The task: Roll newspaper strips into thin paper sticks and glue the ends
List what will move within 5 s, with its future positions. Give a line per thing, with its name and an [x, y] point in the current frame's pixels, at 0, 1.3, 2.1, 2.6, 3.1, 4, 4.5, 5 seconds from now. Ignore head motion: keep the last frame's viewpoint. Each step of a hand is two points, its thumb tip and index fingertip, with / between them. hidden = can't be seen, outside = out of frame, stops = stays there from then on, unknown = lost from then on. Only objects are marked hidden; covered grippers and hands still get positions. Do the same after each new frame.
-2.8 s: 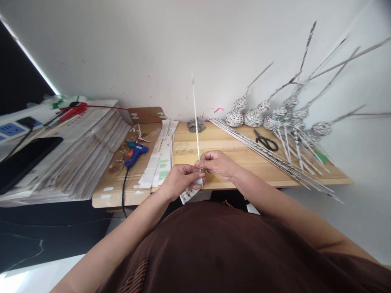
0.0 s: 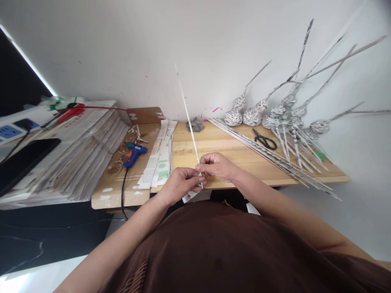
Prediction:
partly rolled newspaper stick: [192, 135] [199, 145] [201, 140] [202, 138] [203, 141] [221, 142] [218, 154] [205, 153]
left hand: [207, 178]/[207, 180] [207, 181]/[206, 186] [206, 182]/[206, 189] [207, 183]/[206, 189] [202, 182]/[203, 186] [185, 169]/[186, 166] [180, 153]/[179, 155] [169, 153]/[169, 153]
right hand: [196, 168]/[201, 171] [197, 172]/[199, 174] [196, 169]/[202, 171] [197, 168]/[203, 171] [197, 171]/[201, 170] [197, 148]/[202, 152] [188, 159]/[189, 158] [193, 124]/[192, 124]

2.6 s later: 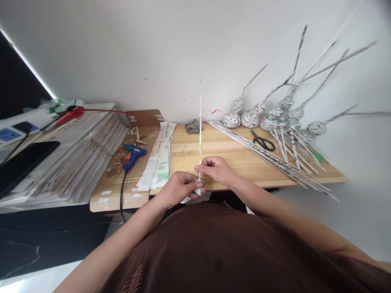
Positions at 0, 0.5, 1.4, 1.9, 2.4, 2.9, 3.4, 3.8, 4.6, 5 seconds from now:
partly rolled newspaper stick: [200, 140] [202, 143] [219, 143] [217, 156] [204, 155] [210, 154] [191, 170] [192, 177] [191, 179] [189, 179]
left hand: [206, 185]/[205, 191] [201, 183]/[202, 188] [184, 171]/[185, 167] [179, 155]/[178, 157] [168, 155]/[168, 155] [170, 154]/[170, 156] [185, 165]/[184, 165] [186, 171]/[184, 171] [185, 173]/[184, 174] [183, 173]/[183, 174]
right hand: [196, 170]/[202, 172] [196, 173]/[200, 172] [196, 150]/[201, 154] [187, 161]/[189, 159] [192, 126]/[191, 126] [191, 148]/[190, 138] [195, 171]/[195, 173] [196, 177]/[196, 179] [193, 181]/[196, 184] [192, 180]/[195, 183]

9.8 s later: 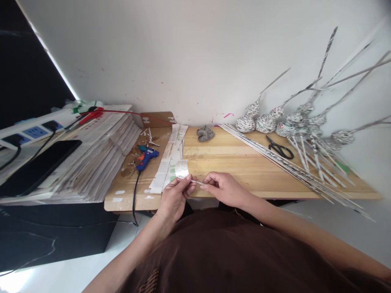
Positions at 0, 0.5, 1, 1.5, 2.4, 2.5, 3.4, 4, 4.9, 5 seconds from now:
partly rolled newspaper stick: [202, 184] [201, 184] [200, 184] [201, 186] [204, 188] [211, 192] [202, 187] [209, 192] [210, 195] [198, 188]
left hand: [190, 177]/[190, 178] [190, 177]/[190, 179] [189, 177]/[188, 179] [188, 177]/[187, 177] [186, 176]/[185, 177] [186, 176]/[185, 177] [183, 176]/[182, 177] stops
right hand: [203, 184]/[207, 190] [204, 185]/[207, 192] [201, 185]/[206, 188] [203, 184]/[205, 192] [203, 186]/[206, 193] [203, 188]/[207, 195] [204, 188]/[207, 195] [201, 189]/[203, 197] [199, 188]/[202, 199] [198, 191]/[202, 197]

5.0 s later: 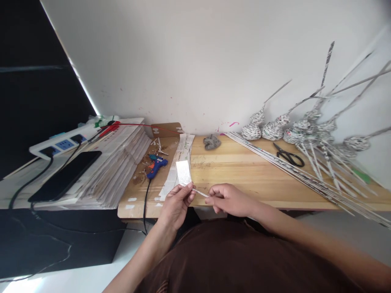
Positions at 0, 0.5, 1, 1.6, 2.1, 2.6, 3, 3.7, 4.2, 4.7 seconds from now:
partly rolled newspaper stick: [206, 196] [204, 195] [205, 198] [204, 197] [204, 195] [215, 205] [202, 197] [201, 196] [199, 205] [179, 204]
left hand: [193, 186]/[190, 186] [192, 186]/[188, 189] [191, 186]/[188, 188] [190, 186]/[187, 188] [190, 185]/[189, 186] [186, 185]/[187, 185] [186, 185]/[186, 184] [186, 187]/[186, 185] [170, 188]/[170, 186] [140, 191]/[140, 189]
right hand: [206, 199]/[210, 206] [205, 197]/[211, 205] [206, 196]/[208, 208] [204, 199]/[209, 205] [207, 198]/[210, 206] [203, 196]/[206, 209] [203, 198]/[207, 210] [202, 200]/[208, 209] [185, 192]/[188, 212] [141, 172]/[148, 170]

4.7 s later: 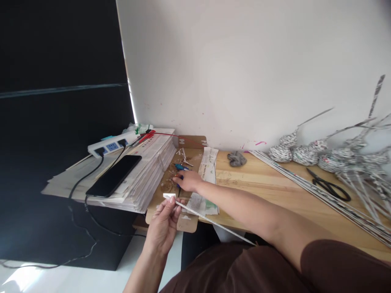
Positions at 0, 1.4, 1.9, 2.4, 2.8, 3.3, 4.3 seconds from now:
partly rolled newspaper stick: [211, 221] [226, 223] [212, 212] [211, 212] [218, 217] [212, 213] [218, 226]
blue hot glue gun: [181, 170] [225, 196] [224, 197] [225, 196] [226, 193] [222, 196] [213, 173]
left hand: [174, 201]/[174, 199] [196, 196]/[189, 191] [196, 196]/[189, 192] [196, 197]/[187, 193] [194, 197]/[186, 192] [192, 196]/[184, 192] [177, 197]/[169, 193]
right hand: [172, 182]/[178, 180] [222, 212]/[217, 209] [221, 212]/[216, 209] [221, 212]/[216, 208] [222, 209]/[218, 207] [218, 211]/[217, 211] [209, 176]/[210, 185]

